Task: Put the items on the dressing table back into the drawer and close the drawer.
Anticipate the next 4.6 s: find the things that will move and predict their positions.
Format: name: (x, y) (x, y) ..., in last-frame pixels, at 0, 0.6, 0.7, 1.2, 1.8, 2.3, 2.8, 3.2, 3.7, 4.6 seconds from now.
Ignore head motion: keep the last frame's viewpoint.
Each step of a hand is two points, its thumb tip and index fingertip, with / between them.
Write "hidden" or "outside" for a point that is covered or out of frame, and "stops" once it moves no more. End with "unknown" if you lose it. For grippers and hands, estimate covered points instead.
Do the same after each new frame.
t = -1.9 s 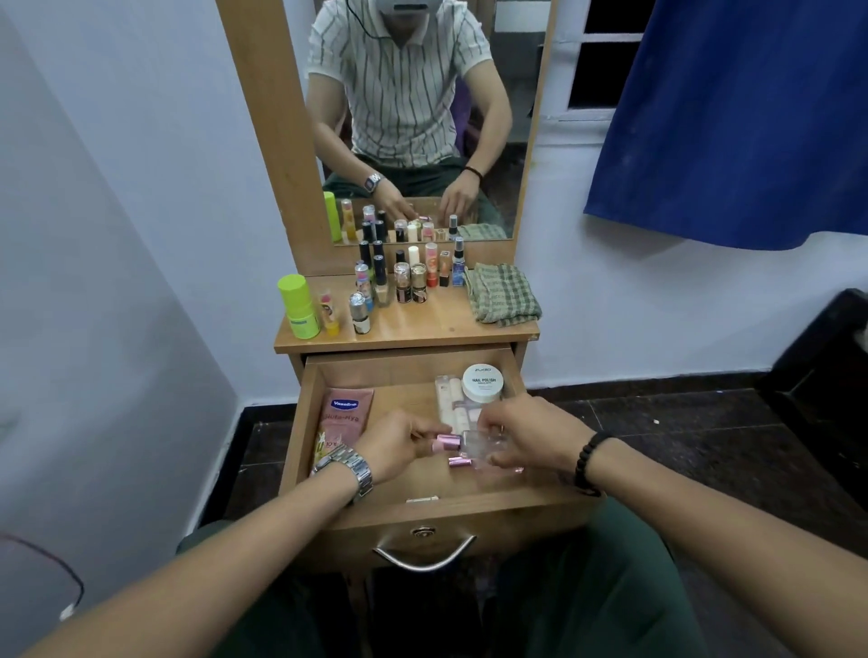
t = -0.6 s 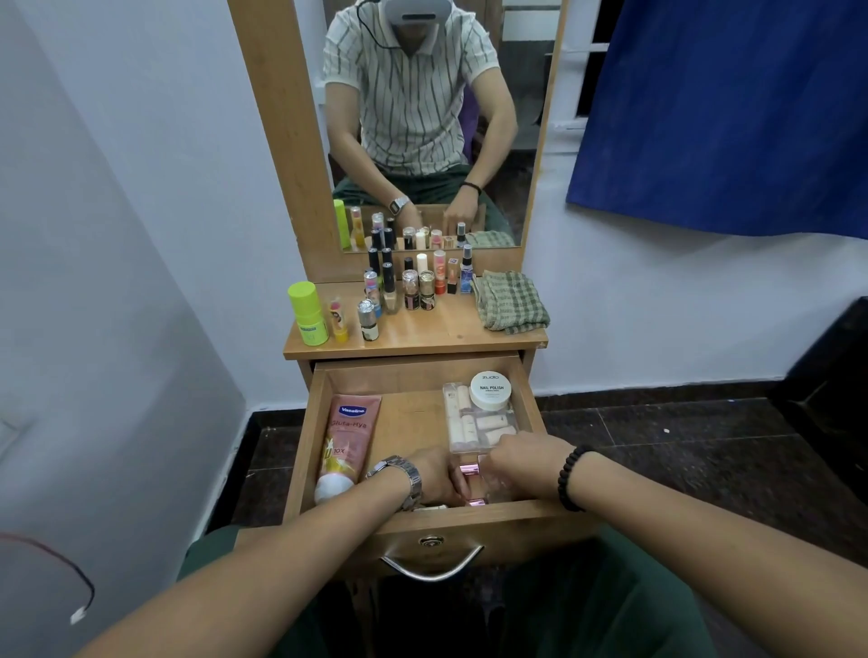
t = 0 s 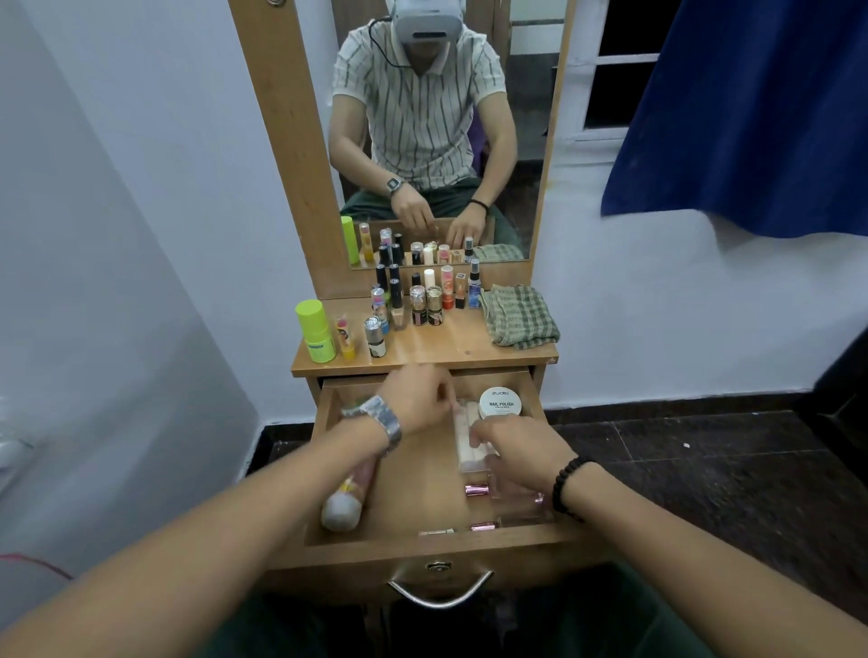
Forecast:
gold metallic nail polish bottle: (434, 305) (434, 305) (436, 307) (452, 291) (433, 417) (440, 402) stops
pinkish metallic nail polish bottle: (418, 305) (418, 305) (418, 305) (418, 305) (418, 305) (418, 305) (418, 305) (418, 305) (419, 307) (443, 422)
left hand: (450, 397)/(451, 400) (430, 294)/(446, 282) (430, 294)/(446, 285) (448, 289)/(455, 274) (431, 421)/(440, 401) (443, 405)/(439, 385) (442, 407)/(440, 384) (413, 417)/(417, 396) (405, 417)/(412, 409) (403, 418)/(406, 412)
right hand: (490, 451)/(474, 440) (474, 438)/(452, 426) (474, 438)/(451, 426) (478, 429)/(458, 419) (486, 423)/(467, 409) (482, 421)/(463, 389) (468, 382)/(454, 341) (434, 303)/(413, 270) (418, 303)/(416, 296) (452, 422)/(442, 401)

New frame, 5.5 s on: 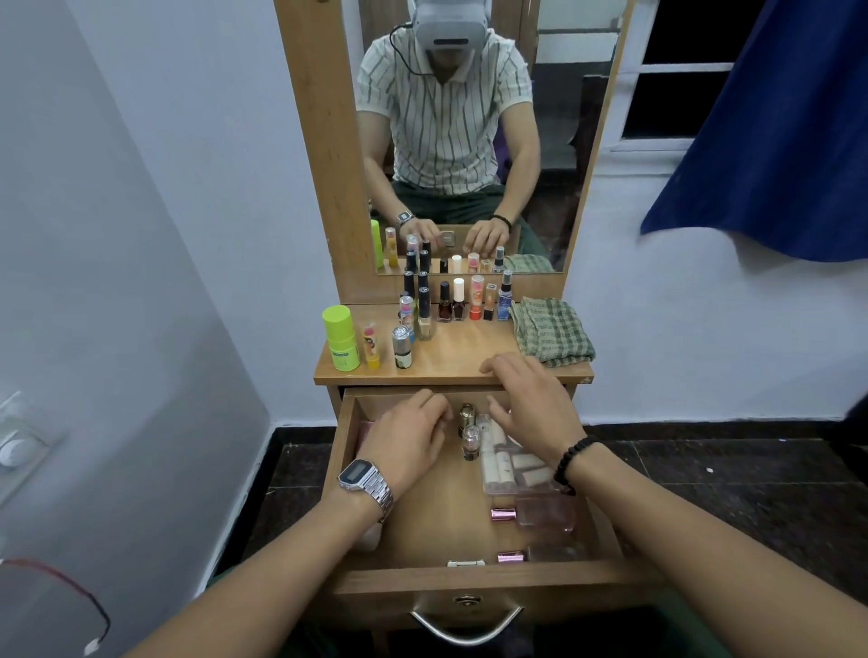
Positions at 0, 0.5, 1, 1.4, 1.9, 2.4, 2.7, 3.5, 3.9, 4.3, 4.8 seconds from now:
silver-capped nail polish bottle: (403, 347) (403, 347) (403, 347) (403, 347) (417, 349) (470, 469) stops
beige nail polish with black cap: (425, 320) (425, 320) (425, 320) (425, 320) (425, 320) (425, 320) (425, 320) (425, 320) (425, 320) (429, 320) (441, 349)
left hand: (443, 422)/(448, 415) (407, 267)/(418, 266) (396, 287)/(401, 285) (420, 312)/(416, 304) (428, 348)/(431, 335) (465, 470)/(473, 447) (471, 466)/(483, 447) (425, 439)/(433, 415) (412, 428)/(420, 412) (406, 426)/(413, 413) (401, 428)/(409, 416)
right hand: (489, 395)/(485, 371) (516, 413)/(488, 368) (515, 416)/(489, 368) (513, 414)/(489, 365) (516, 415)/(489, 366) (511, 419)/(490, 366) (511, 415)/(489, 365) (492, 308)/(477, 293) (428, 290)/(411, 277) (435, 291)/(425, 287) (452, 316)/(440, 311)

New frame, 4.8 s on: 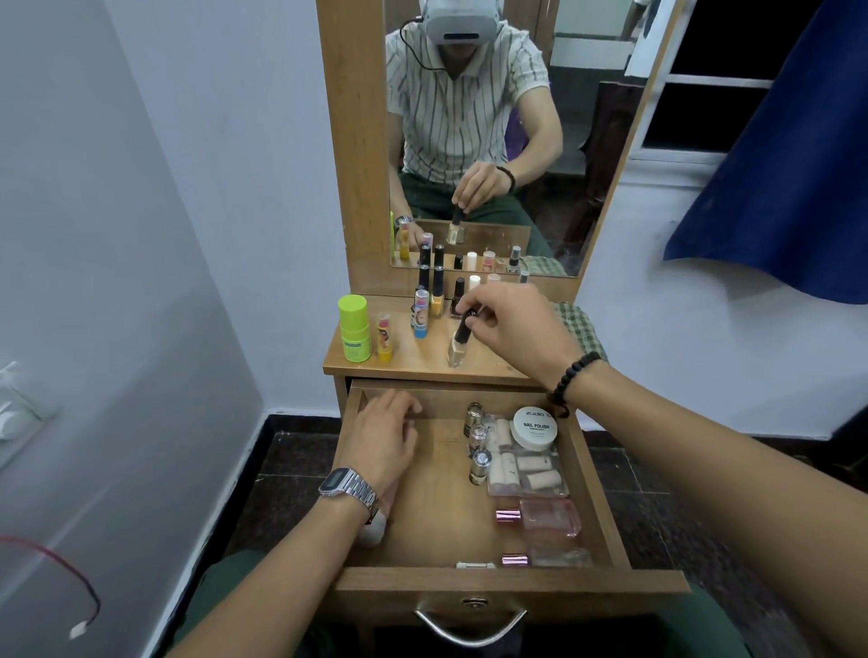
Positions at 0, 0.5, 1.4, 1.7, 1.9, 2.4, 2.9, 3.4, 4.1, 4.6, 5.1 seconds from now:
beige nail polish with black cap: (458, 346) (458, 453) (481, 493) stops
yellow nail polish with black cap: (437, 301) (437, 301) (437, 301) (437, 301) (437, 301) (437, 301) (437, 301) (439, 299) (448, 308) (451, 462) (446, 490)
left hand: (410, 423)/(418, 412) (409, 424)/(416, 414) (407, 424)/(415, 419) (406, 425)/(414, 420) (407, 425)/(415, 420) (408, 425)/(415, 422) (411, 423)/(418, 413) (414, 426)/(420, 369) stops
right hand: (473, 314)/(460, 308) (460, 429)/(459, 425) (475, 470)/(482, 468) (473, 473)/(479, 469) (470, 474)/(476, 465) (467, 339)/(462, 322) (454, 273)/(438, 259) (443, 269)/(446, 268) (452, 281)/(464, 279) (445, 439)/(458, 437) (434, 464)/(450, 454)

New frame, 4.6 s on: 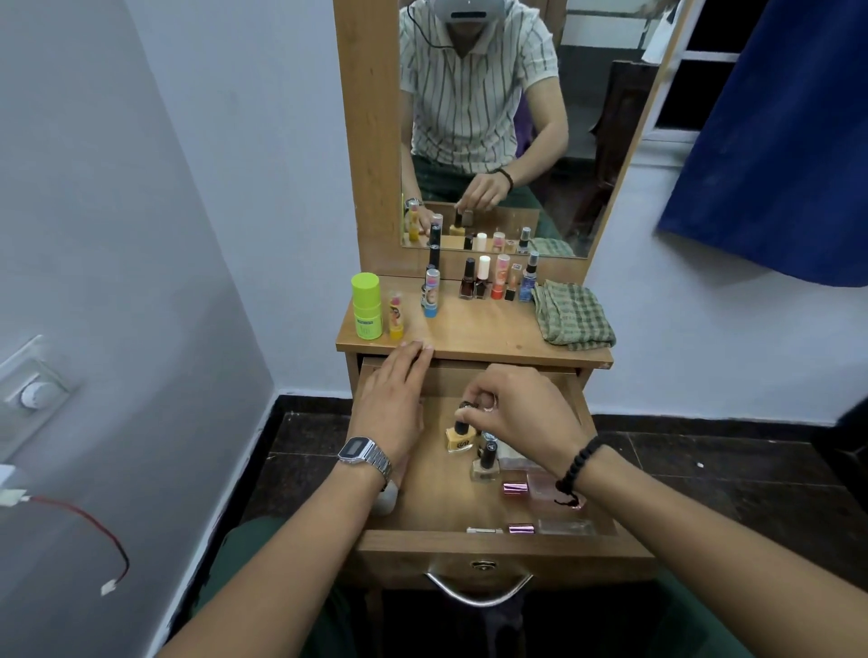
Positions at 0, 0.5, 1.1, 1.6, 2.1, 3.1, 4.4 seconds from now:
yellow nail polish with black cap: (461, 436) (456, 463) stops
green nail polish with black cap: (434, 256) (434, 256) (434, 256) (434, 256) (434, 256) (450, 245) (426, 465)
right hand: (456, 413)/(469, 411) (445, 437)/(460, 428) (445, 447)/(463, 441) (450, 385)/(459, 370) (461, 244)/(425, 228) (472, 210)/(463, 203) (423, 443)/(422, 437)

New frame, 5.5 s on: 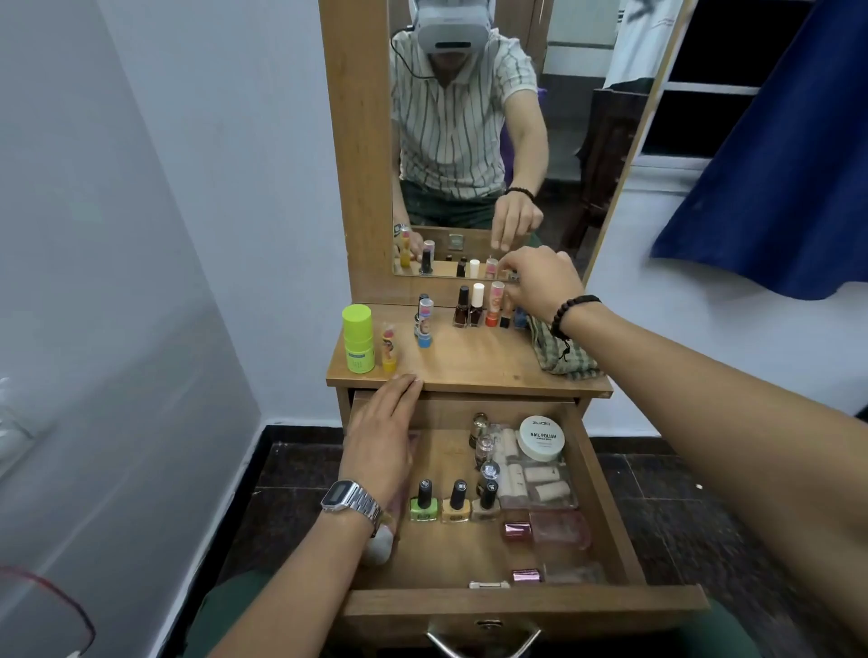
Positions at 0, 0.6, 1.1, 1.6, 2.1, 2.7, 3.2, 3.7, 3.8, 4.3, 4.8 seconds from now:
pink and red lip balm tube: (495, 304) (494, 308) (455, 378) (426, 462) stops
blue lip balm tube: (425, 323) (425, 323) (425, 323) (425, 323) (425, 323) (425, 323) (425, 325) (446, 426) (448, 449) (444, 470) (444, 471)
right hand: (503, 279)/(497, 268) (497, 281)/(503, 289) (464, 359)/(464, 350) (430, 459)/(422, 451) (428, 456)/(418, 449) (449, 306)/(429, 288) (432, 309)/(426, 306) (453, 413)/(443, 404) (454, 437)/(443, 424) (449, 462)/(438, 438) (449, 457)/(435, 433)

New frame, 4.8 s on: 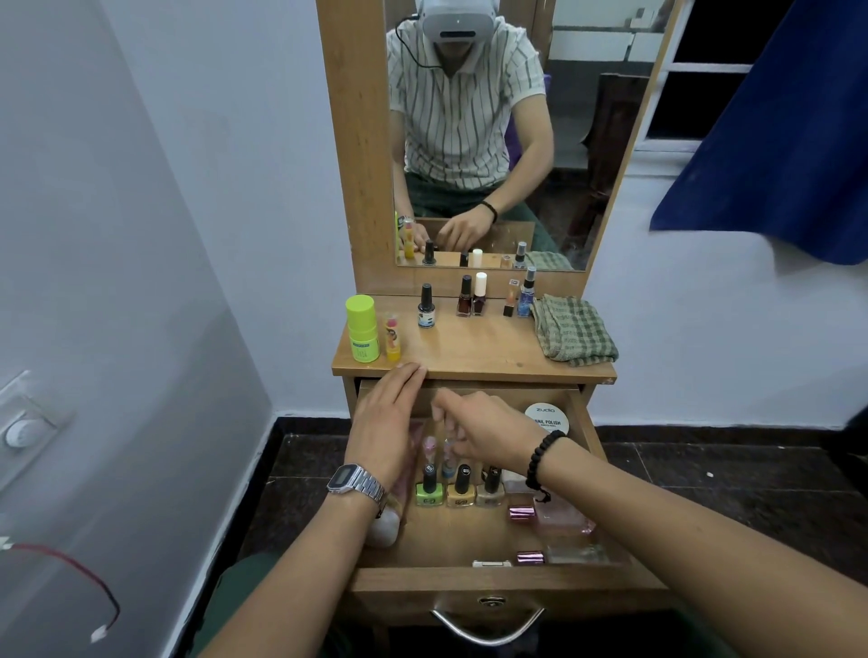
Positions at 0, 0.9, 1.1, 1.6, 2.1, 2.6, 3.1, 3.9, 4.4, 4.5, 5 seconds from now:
yellow lip balm tube: (393, 339) (400, 331) (441, 343) (473, 445) (471, 452) stops
black nail polish bottle with white label: (426, 308) (426, 308) (426, 308) (426, 308) (426, 308) (426, 308) (437, 336) (457, 382) (432, 423) stops
left hand: (405, 424)/(421, 364) (410, 426)/(421, 369) (411, 427)/(422, 370) (413, 427)/(420, 369) (407, 426)/(421, 367) (410, 419)/(421, 366) (429, 280)/(441, 271) (446, 367)/(455, 364) (425, 409)/(440, 407) (427, 411)/(443, 409) (428, 409)/(446, 402)
right hand: (453, 444)/(439, 420) (404, 318)/(404, 311) (446, 336)/(446, 323) (478, 432)/(467, 424) (475, 445)/(465, 434) (492, 379)/(491, 337) (488, 396)/(496, 329) stops

